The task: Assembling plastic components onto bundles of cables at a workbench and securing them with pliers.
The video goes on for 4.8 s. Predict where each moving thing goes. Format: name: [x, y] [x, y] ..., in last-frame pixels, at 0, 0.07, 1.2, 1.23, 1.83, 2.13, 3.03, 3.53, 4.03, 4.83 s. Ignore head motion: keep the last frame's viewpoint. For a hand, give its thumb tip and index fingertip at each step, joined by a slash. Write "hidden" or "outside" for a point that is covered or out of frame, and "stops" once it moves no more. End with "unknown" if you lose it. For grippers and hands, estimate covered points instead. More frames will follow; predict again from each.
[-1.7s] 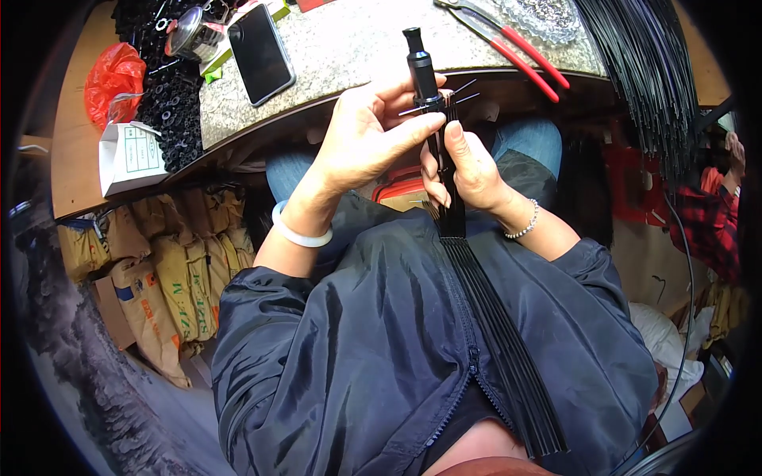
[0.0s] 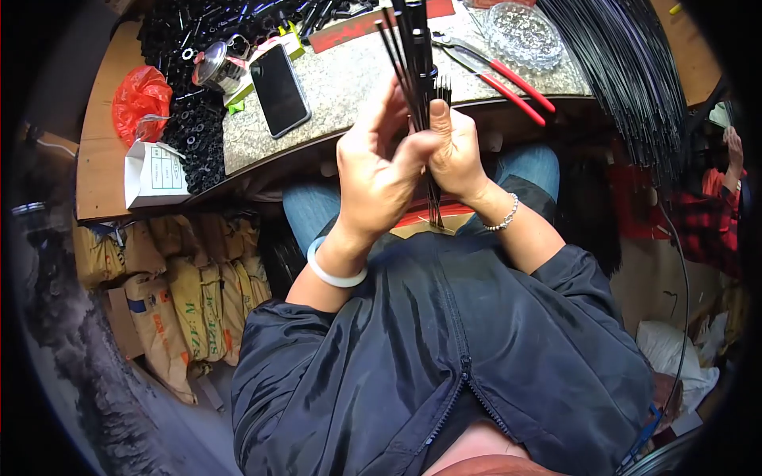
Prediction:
black rib bundle with shaft and plastic hub: [421, 119] [416, 112] [402, 140] [401, 140] [399, 140] [398, 142] [397, 144] [398, 145] [393, 146] [361, 123]
left hand: [420, 120]/[399, 71] [440, 112]/[410, 75] [388, 100]/[384, 82] [388, 99]/[384, 82] [385, 99]/[385, 80] [397, 94]/[392, 81] [392, 104]/[375, 76] [391, 105]/[387, 82] [379, 113]/[384, 86] [312, 108]/[369, 55]
right hand: [438, 102]/[414, 138] [432, 111]/[410, 134] [412, 121]/[405, 111] [413, 121]/[405, 111] [408, 114]/[394, 109] [408, 113]/[402, 103] [402, 126]/[402, 116] [401, 127]/[399, 122] [402, 120]/[392, 121] [369, 181]/[376, 167]

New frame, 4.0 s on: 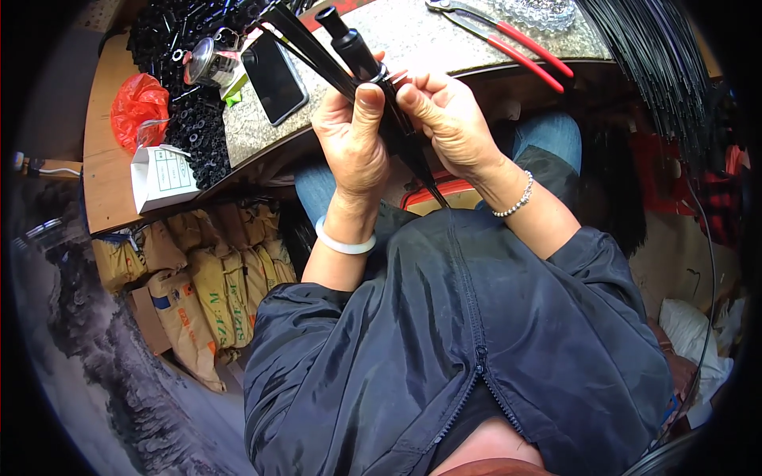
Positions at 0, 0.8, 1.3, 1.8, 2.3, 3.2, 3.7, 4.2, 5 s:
black rib bundle with shaft and plastic hub: [392, 124] [355, 102] [334, 104] [330, 106] [295, 120] [311, 103] [311, 117] [323, 123] [330, 116]
red-handled pliers: [500, 37] [500, 37] [500, 37] [500, 37] [494, 31] [437, 96] [438, 134] [450, 164] [429, 136]
left hand: [369, 90]/[375, 59] [288, 96]/[351, 28] [384, 73]/[388, 53] [374, 74]/[375, 92] [337, 89]/[341, 57] [340, 79]/[350, 66] [357, 94]/[361, 66] [367, 100]/[373, 63] [373, 98]/[373, 66]
right hand: [399, 94]/[389, 96] [373, 163]/[381, 145] [375, 162]/[407, 20] [374, 116]/[386, 109] [513, 51]/[523, 45] [504, 132]/[492, 90] [498, 187]/[466, 120] [509, 249]/[481, 210] [490, 172]/[451, 128]

